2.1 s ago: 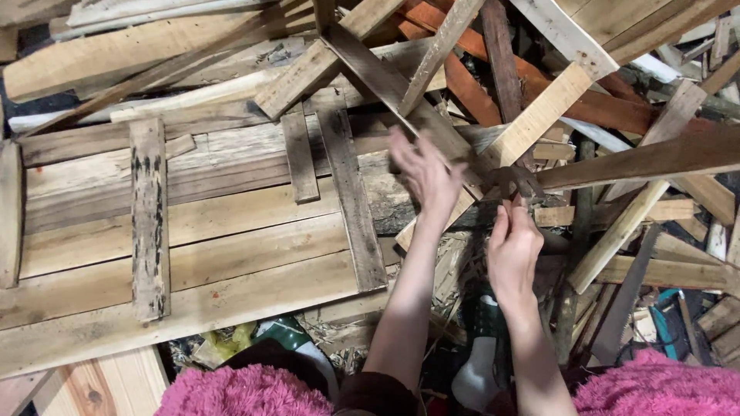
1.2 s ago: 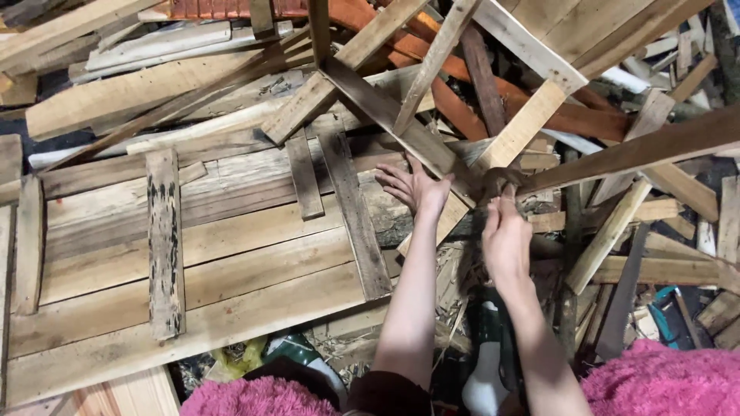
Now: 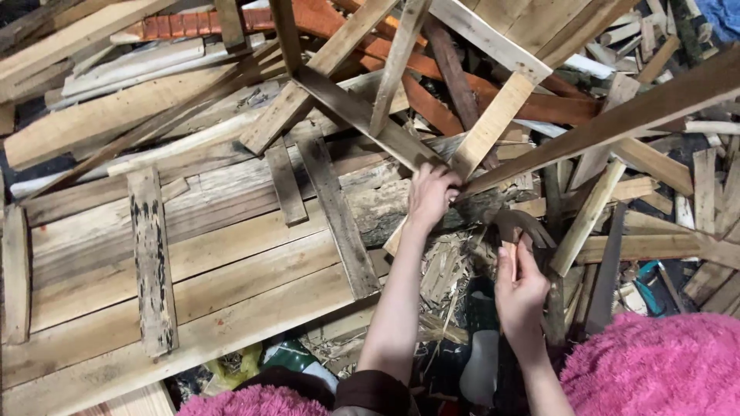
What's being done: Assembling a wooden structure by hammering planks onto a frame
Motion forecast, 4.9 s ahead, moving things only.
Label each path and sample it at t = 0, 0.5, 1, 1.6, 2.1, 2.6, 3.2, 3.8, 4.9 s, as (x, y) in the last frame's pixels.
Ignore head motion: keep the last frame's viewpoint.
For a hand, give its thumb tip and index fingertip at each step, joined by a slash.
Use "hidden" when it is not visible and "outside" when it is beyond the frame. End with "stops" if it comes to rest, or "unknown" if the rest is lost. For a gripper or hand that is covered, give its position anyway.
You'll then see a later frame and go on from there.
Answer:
claw hammer: (517, 252) (516, 258) (486, 203) (474, 201) (476, 202) (478, 204) (482, 194) (478, 199) (458, 287)
wooden chair-like frame: (445, 81) (448, 78) (449, 77) (440, 81) (441, 80) (442, 79) (441, 79) (439, 74) (460, 74)
left hand: (457, 191)/(457, 181) (459, 188)/(455, 187) (457, 185)/(457, 184) (452, 189)/(452, 184) (454, 188)/(453, 183) (416, 148)/(376, 141) (434, 171)/(388, 150) (433, 168)/(390, 148) (454, 185)/(454, 186)
right hand: (503, 255)/(513, 238) (500, 258)/(514, 246) (475, 207)/(478, 198) (469, 203)/(469, 192) (472, 200)/(471, 193) (471, 203)/(473, 195) (474, 194)/(473, 189) (471, 204)/(465, 197) (451, 288)/(460, 280)

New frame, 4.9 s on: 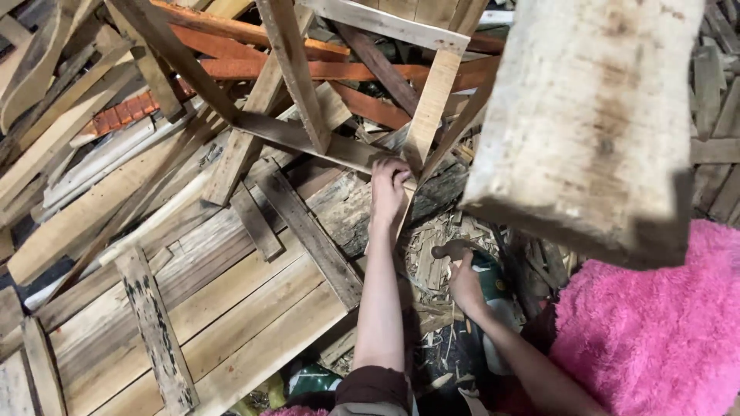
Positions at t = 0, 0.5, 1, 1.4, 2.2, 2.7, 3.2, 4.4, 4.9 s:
claw hammer: (459, 263) (439, 247) (432, 203) (428, 190) (428, 188) (424, 196) (428, 198) (451, 223) (450, 256)
left hand: (411, 171)/(411, 172) (388, 168)/(382, 164) (395, 166)/(389, 161) (397, 162)/(391, 158) (392, 164)/(388, 160) (394, 163)/(389, 159) (394, 163)/(388, 159) (389, 165)/(384, 161) (409, 177)/(406, 170)
right hand: (452, 267)/(459, 255) (428, 247)/(427, 252) (419, 200)/(421, 218) (420, 189)/(422, 201) (419, 186)/(423, 198) (415, 195)/(418, 206) (419, 194)/(422, 210) (440, 226)/(441, 234) (443, 257)/(447, 268)

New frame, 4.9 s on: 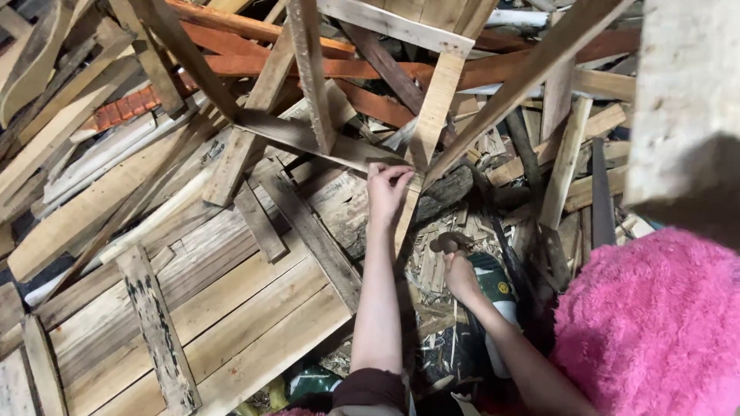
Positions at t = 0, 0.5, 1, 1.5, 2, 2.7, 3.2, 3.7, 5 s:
claw hammer: (452, 254) (452, 255) (433, 194) (424, 184) (430, 187) (430, 181) (434, 181) (434, 183) (426, 186)
wooden chair-like frame: (379, 69) (382, 68) (373, 66) (370, 70) (373, 75) (370, 75) (370, 76) (366, 71) (359, 70)
right hand: (445, 255)/(449, 266) (443, 258)/(446, 263) (422, 196)/(424, 211) (414, 185)/(423, 198) (418, 187)/(423, 202) (419, 180)/(427, 189) (424, 179)/(432, 184) (422, 184)/(432, 195) (418, 186)/(425, 194)

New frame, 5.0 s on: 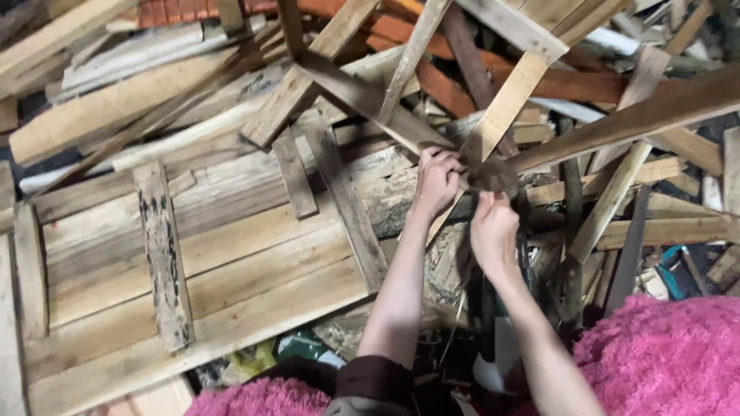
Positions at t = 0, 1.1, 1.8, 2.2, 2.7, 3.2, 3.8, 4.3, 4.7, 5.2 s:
claw hammer: (489, 199) (488, 187) (491, 191) (501, 214) (497, 292) (496, 287) (495, 222) (493, 222) (497, 211) (509, 205)
wooden chair-like frame: (453, 64) (452, 64) (451, 65) (456, 68) (466, 77) (457, 75) (457, 80) stops
left hand: (454, 176)/(463, 174) (466, 178)/(462, 176) (464, 181)/(461, 179) (465, 187)/(462, 183) (473, 192)/(468, 189) (430, 167)/(383, 170) (432, 172)/(413, 173) (432, 171)/(415, 173) (432, 167)/(415, 169) (434, 164)/(416, 166)
right hand: (483, 196)/(483, 206) (480, 184)/(483, 194) (485, 189)/(482, 200) (487, 212)/(488, 228) (487, 278)/(487, 281) (491, 314)/(502, 273) (489, 249)/(495, 208) (491, 246)/(494, 206) (487, 240)/(497, 202) (492, 232)/(502, 188)

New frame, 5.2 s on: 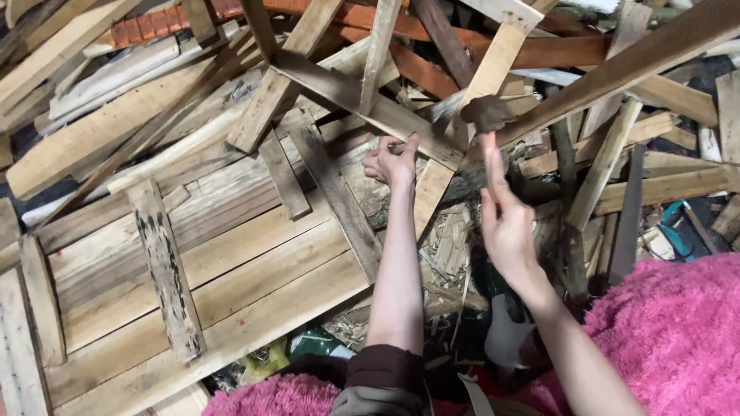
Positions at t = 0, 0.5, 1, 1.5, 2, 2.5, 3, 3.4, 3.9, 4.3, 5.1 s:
claw hammer: (490, 165) (478, 175) (487, 156) (497, 150) (480, 166) (475, 170) (498, 158) (501, 146) (501, 148) (503, 140) (484, 170)
right hand: (478, 195)/(481, 149) (473, 198)/(475, 165) (488, 188)/(489, 145) (487, 186)/(492, 139) (481, 182)/(481, 138) (472, 194)/(472, 153) (486, 189)/(495, 144) (490, 170)/(499, 117) (487, 180)/(502, 131) (489, 171)/(498, 118) (479, 195)/(494, 160)

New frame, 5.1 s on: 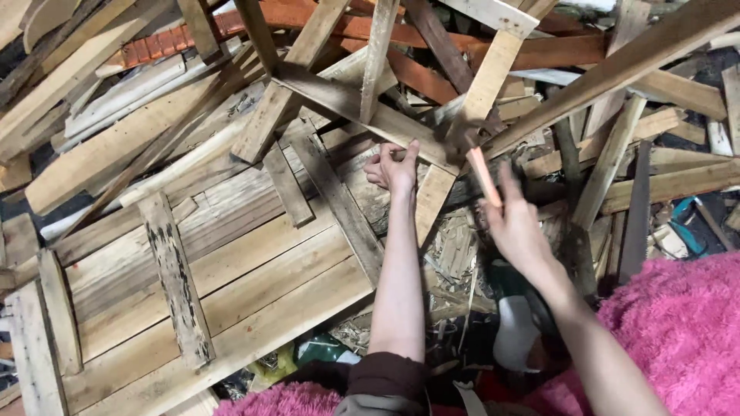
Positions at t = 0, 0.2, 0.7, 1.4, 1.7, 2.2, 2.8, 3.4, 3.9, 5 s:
claw hammer: (486, 180) (518, 163) (513, 170) (514, 186) (476, 192) (471, 214) (492, 279) (528, 372) (528, 372) hidden
wooden chair-like frame: (429, 52) (430, 58) (434, 57) (430, 62) (433, 60) (432, 58) (400, 31) (422, 3) outside outside
left hand: (418, 146)/(401, 151) (417, 147)/(400, 153) (417, 149)/(401, 155) (415, 148)/(402, 155) (413, 150)/(402, 157) (410, 150)/(400, 156) (409, 170)/(405, 172) (433, 171)/(413, 152) (461, 163)/(454, 162) (338, 164)/(314, 148)
right hand: (482, 205)/(497, 170) (500, 182)/(500, 183) (492, 191)/(492, 199) (488, 196)/(491, 183) (466, 204)/(467, 213) (459, 228)/(461, 235) (489, 295)/(490, 299) (618, 183)/(667, 149) (575, 64)/(620, 44) (538, 92)/(558, 66)

